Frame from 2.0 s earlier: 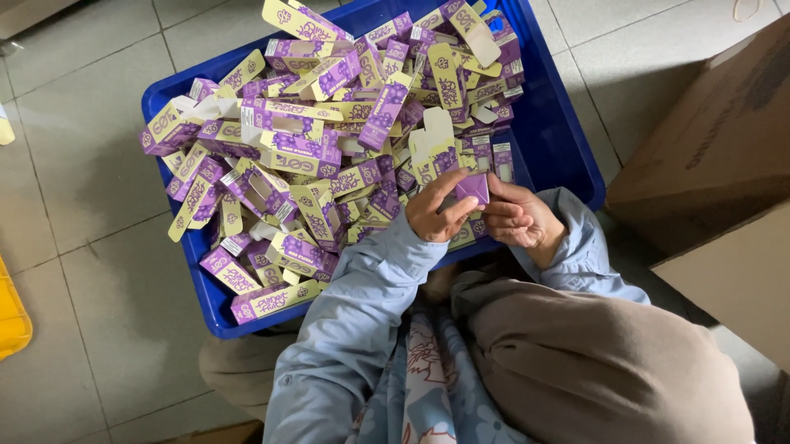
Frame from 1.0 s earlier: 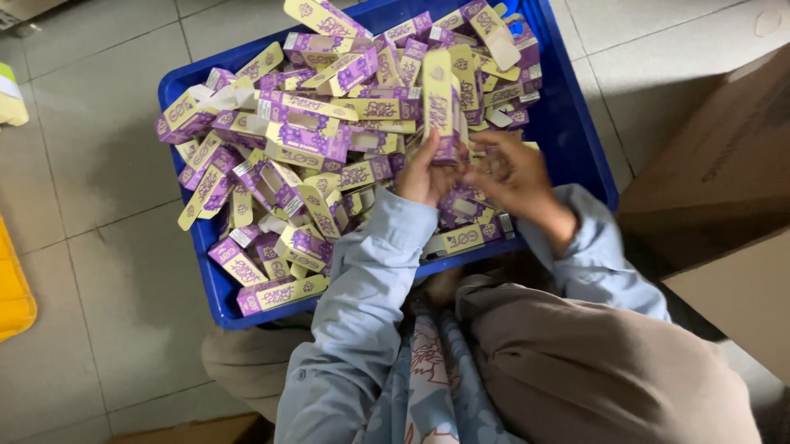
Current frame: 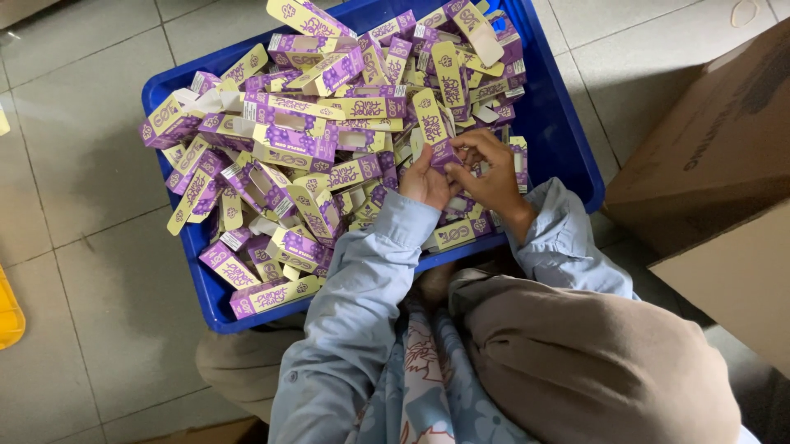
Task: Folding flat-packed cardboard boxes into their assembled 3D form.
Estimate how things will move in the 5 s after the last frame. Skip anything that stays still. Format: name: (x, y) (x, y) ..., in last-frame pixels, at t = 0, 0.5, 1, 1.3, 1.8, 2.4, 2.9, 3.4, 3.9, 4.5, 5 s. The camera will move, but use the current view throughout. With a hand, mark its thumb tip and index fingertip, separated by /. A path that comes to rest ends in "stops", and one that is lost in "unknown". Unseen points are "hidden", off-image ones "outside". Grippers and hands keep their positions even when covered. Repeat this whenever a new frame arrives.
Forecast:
purple and yellow carton: (436, 136) (434, 126) (423, 118) (439, 139) (439, 142) (456, 174) (459, 169) (460, 170) (463, 171) (468, 169) (463, 175)
left hand: (422, 138)/(454, 146) (421, 137)/(452, 143) (426, 142)/(432, 137) (423, 136)/(455, 144) (428, 139)/(457, 145) (461, 167)/(443, 149) (467, 164)/(449, 147) (461, 174)/(454, 150) (457, 172)/(451, 146) (447, 188)/(457, 148) (462, 177)/(453, 151)
right hand: (445, 161)/(450, 140) (460, 165)/(477, 138) (475, 147)/(482, 126) (446, 170)/(455, 138) (450, 162)/(455, 144) (527, 204)/(525, 203) (486, 154)/(470, 156) (461, 151)/(450, 138) (457, 159)/(454, 135) (470, 142)/(453, 136) (460, 159)/(451, 138)

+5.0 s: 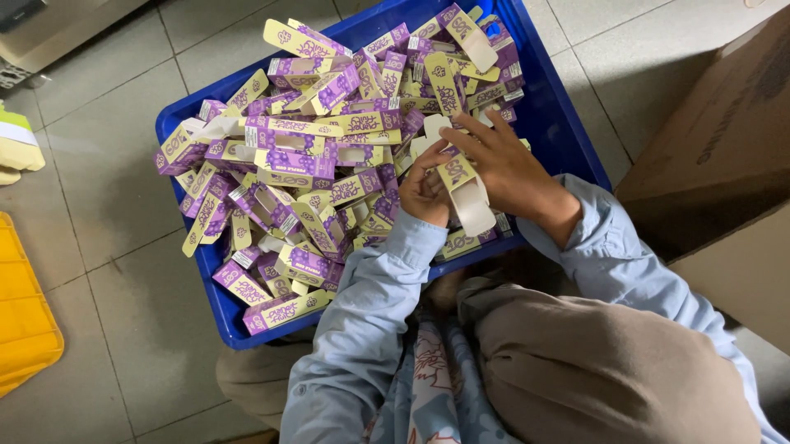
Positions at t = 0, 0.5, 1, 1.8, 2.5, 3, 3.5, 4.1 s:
purple and yellow carton: (460, 183) (457, 179) (466, 172) (472, 176) (469, 176) (468, 179) (359, 134) hidden
left hand: (461, 183)/(449, 159) (470, 176)/(445, 148) (457, 190)/(448, 146) (460, 179)/(449, 153) (442, 183)/(439, 149) (454, 217)/(455, 145) (384, 152)/(310, 110) (428, 187)/(409, 166)
right hand: (454, 167)/(444, 147) (474, 162)/(465, 150) (478, 168)/(466, 155) (464, 171)/(456, 117) (467, 170)/(454, 130) (469, 185)/(452, 143) (546, 137)/(538, 109) (506, 163)/(532, 160)

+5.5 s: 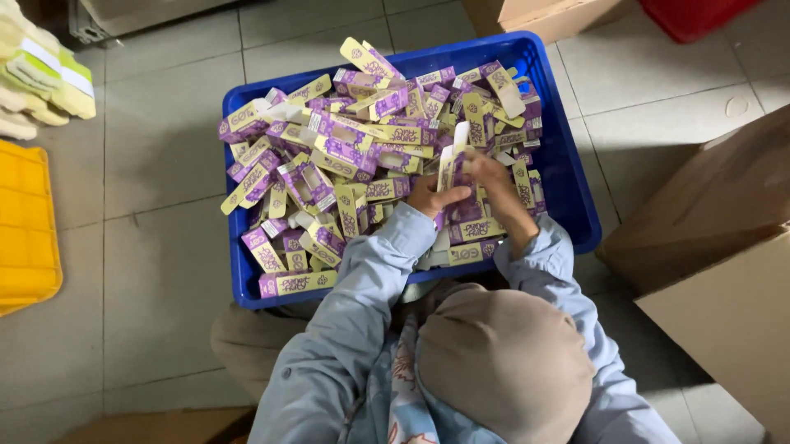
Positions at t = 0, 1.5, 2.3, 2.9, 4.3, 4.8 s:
purple and yellow carton: (451, 173) (456, 163) (471, 179) (470, 184) (461, 191) (463, 192)
left hand: (471, 195)/(467, 188) (461, 177)/(438, 148) (471, 195)/(456, 165) (472, 194)/(473, 168) (455, 201)/(460, 175) (452, 202)/(458, 178)
right hand: (473, 158)/(460, 149) (456, 190)/(477, 144) (469, 182)/(479, 165) (478, 180)/(475, 185) (463, 201)/(466, 185) (464, 199)/(469, 181)

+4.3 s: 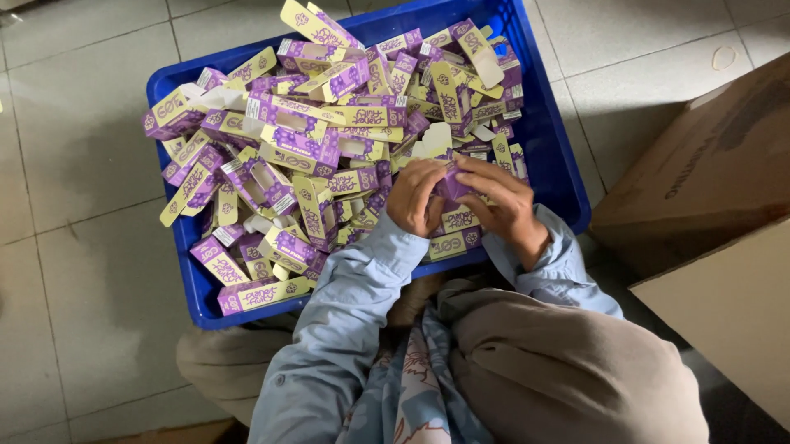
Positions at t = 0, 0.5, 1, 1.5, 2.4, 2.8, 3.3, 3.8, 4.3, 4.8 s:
purple and yellow carton: (451, 183) (453, 184) (455, 183) (456, 184) (457, 182) (461, 184) (438, 173) (433, 168) (394, 130) (381, 127)
left hand: (445, 196)/(447, 165) (441, 198)/(446, 168) (443, 190)/(451, 168) (439, 191)/(456, 174) (446, 200)/(467, 187) (450, 192)/(457, 176) (415, 157)/(415, 143) (405, 149)/(427, 149) (374, 132)/(367, 114) (402, 144)/(390, 119)
right hand: (453, 194)/(456, 176) (454, 192)/(460, 172) (468, 188)/(461, 183) (470, 189)/(462, 186) (467, 197)/(487, 174) (467, 195)/(466, 189) (477, 181)/(476, 124) (470, 168)/(466, 153) (514, 153)/(507, 149) (445, 194)/(468, 176)

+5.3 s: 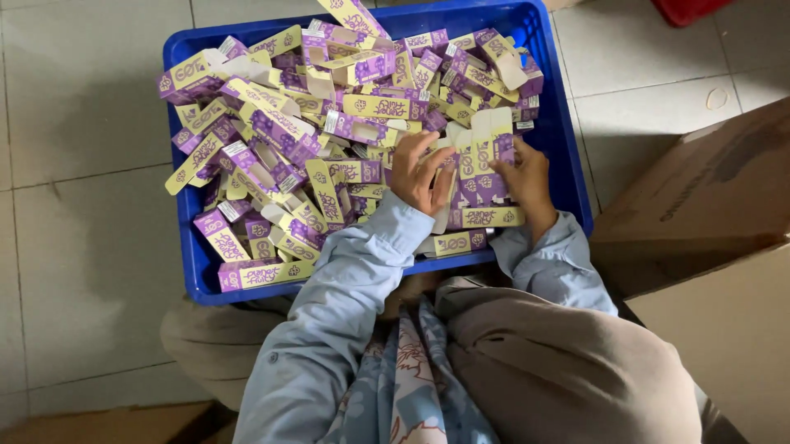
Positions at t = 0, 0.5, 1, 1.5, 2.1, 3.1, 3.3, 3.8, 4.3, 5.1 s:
purple and yellow carton: (484, 158) (482, 148) (482, 152) (490, 156) (491, 143) (486, 148) (483, 153) (491, 164) (492, 167) (493, 174)
left hand: (452, 161)/(455, 145) (467, 183)/(469, 161) (486, 191)/(468, 189) (491, 188)/(471, 158) (474, 176)/(460, 146) (470, 162)/(429, 113) (466, 162)/(467, 147) (475, 168)/(479, 148) (475, 177)/(478, 156) (470, 181)/(470, 162)
right hand: (489, 166)/(500, 140) (486, 155)/(482, 154) (466, 169)/(472, 168) (477, 158)/(481, 161) (489, 174)/(474, 148) (471, 171)/(486, 132) (467, 174)/(475, 135) (469, 182)/(474, 155) (470, 184)/(489, 155) (469, 191)/(488, 166)

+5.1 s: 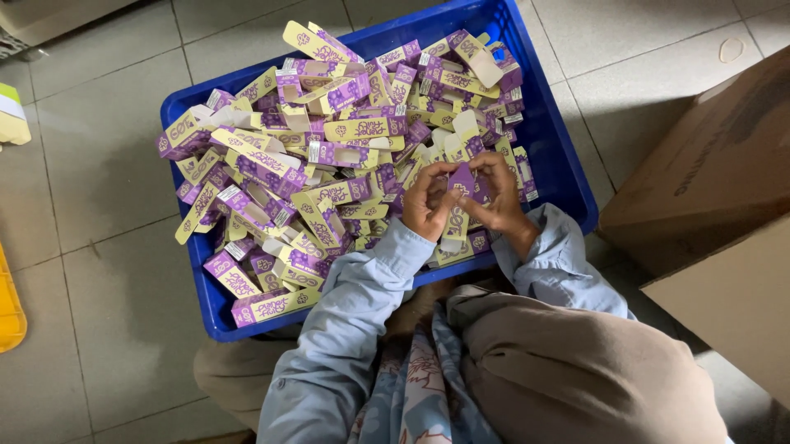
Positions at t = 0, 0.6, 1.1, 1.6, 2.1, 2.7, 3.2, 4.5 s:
purple and yellow carton: (465, 184) (468, 178) (457, 184) (456, 186) (459, 191) (461, 199) (460, 202) (461, 195)
left hand: (457, 187)/(454, 168) (461, 189)/(460, 171) (462, 195)/(459, 177) (467, 200)/(449, 161) (470, 208)/(456, 169) (467, 210)/(461, 175) (468, 212)/(465, 179) (471, 204)/(460, 174)
right hand: (458, 197)/(472, 170) (462, 186)/(473, 167) (464, 182)/(466, 184) (468, 182)/(465, 185) (478, 191)/(479, 182) (465, 207)/(461, 185) (468, 213)/(468, 195) (470, 209)/(476, 185)

